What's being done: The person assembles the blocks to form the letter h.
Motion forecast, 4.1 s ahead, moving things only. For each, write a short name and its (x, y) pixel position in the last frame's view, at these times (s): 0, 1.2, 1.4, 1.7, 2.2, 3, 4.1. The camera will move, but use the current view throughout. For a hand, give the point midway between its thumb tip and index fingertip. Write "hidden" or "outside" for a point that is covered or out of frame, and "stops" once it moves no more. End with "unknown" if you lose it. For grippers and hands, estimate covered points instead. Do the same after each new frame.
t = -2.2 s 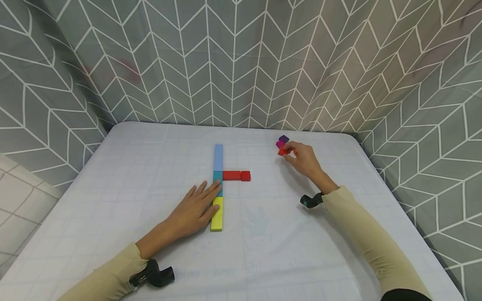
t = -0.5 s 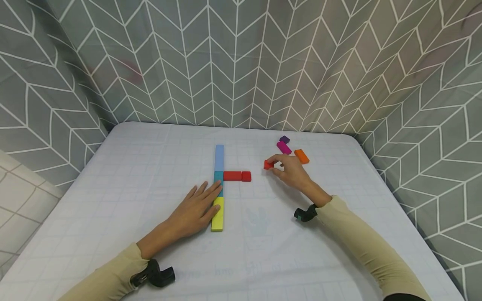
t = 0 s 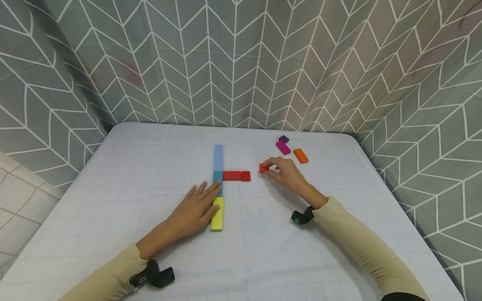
small red square block: (264, 168) (255, 174) stops
right hand: (263, 170) (255, 176) (254, 176) (253, 177) (255, 175) (279, 146) (283, 137)

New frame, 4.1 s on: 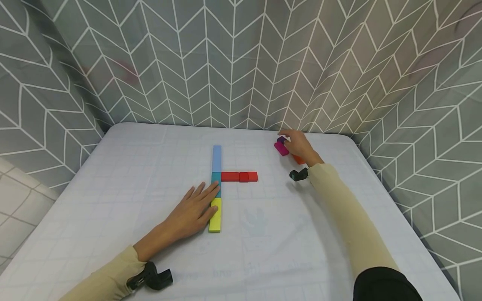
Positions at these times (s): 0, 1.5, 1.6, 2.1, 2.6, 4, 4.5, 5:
small dark purple block: (282, 140) (285, 141) (285, 141) (284, 140) (285, 139) (281, 141) (277, 144) (274, 146)
right hand: (282, 138) (286, 143) (286, 142) (285, 141) (284, 140) (281, 141) (277, 144) (274, 147)

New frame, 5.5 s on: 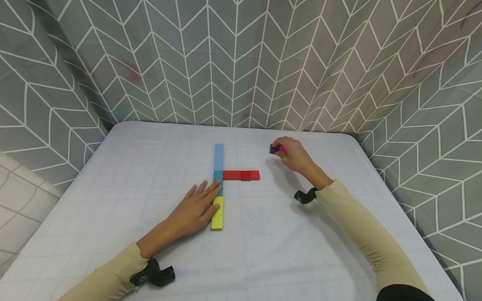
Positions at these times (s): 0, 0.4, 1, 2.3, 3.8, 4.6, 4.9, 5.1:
small dark purple block: (274, 149) (273, 152) (271, 158) (264, 170) (256, 183) stops
right hand: (274, 150) (273, 153) (271, 160) (264, 172) (257, 186) (259, 181) (266, 170) (273, 162)

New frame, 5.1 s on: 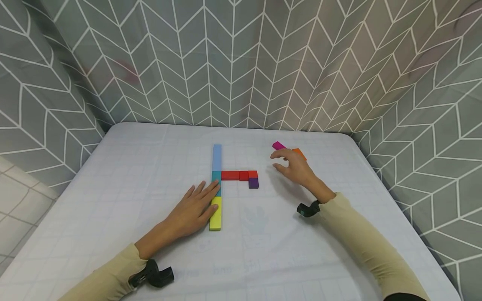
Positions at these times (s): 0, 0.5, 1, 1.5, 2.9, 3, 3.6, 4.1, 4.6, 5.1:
magenta rectangular block: (279, 146) (279, 146) (279, 146) (280, 149) (280, 150) (280, 150) (278, 151) (275, 152) (270, 157) (268, 158)
right hand: (271, 163) (277, 154) (280, 147) (280, 146) (278, 151) (278, 151) (278, 151) (275, 153) (270, 158) (268, 160)

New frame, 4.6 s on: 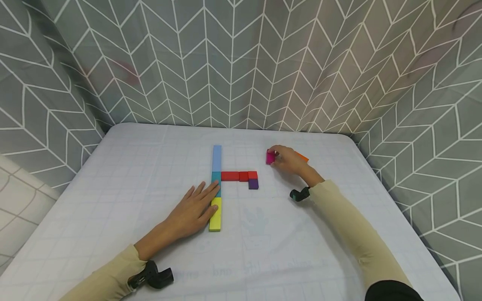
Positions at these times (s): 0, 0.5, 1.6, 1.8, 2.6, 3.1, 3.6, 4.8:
magenta rectangular block: (270, 157) (268, 159) (264, 165) (263, 167) (262, 174) (260, 182) (258, 186) (255, 197)
right hand: (270, 158) (267, 160) (263, 167) (262, 169) (260, 177) (259, 185) (258, 190) (255, 202)

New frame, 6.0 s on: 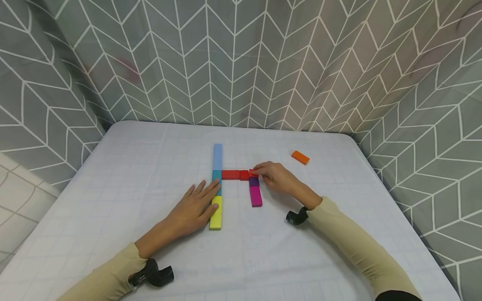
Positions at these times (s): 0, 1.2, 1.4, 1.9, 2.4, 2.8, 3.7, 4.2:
right hand: (256, 176) (277, 163) (283, 160) (294, 157) (299, 157) (298, 160) stops

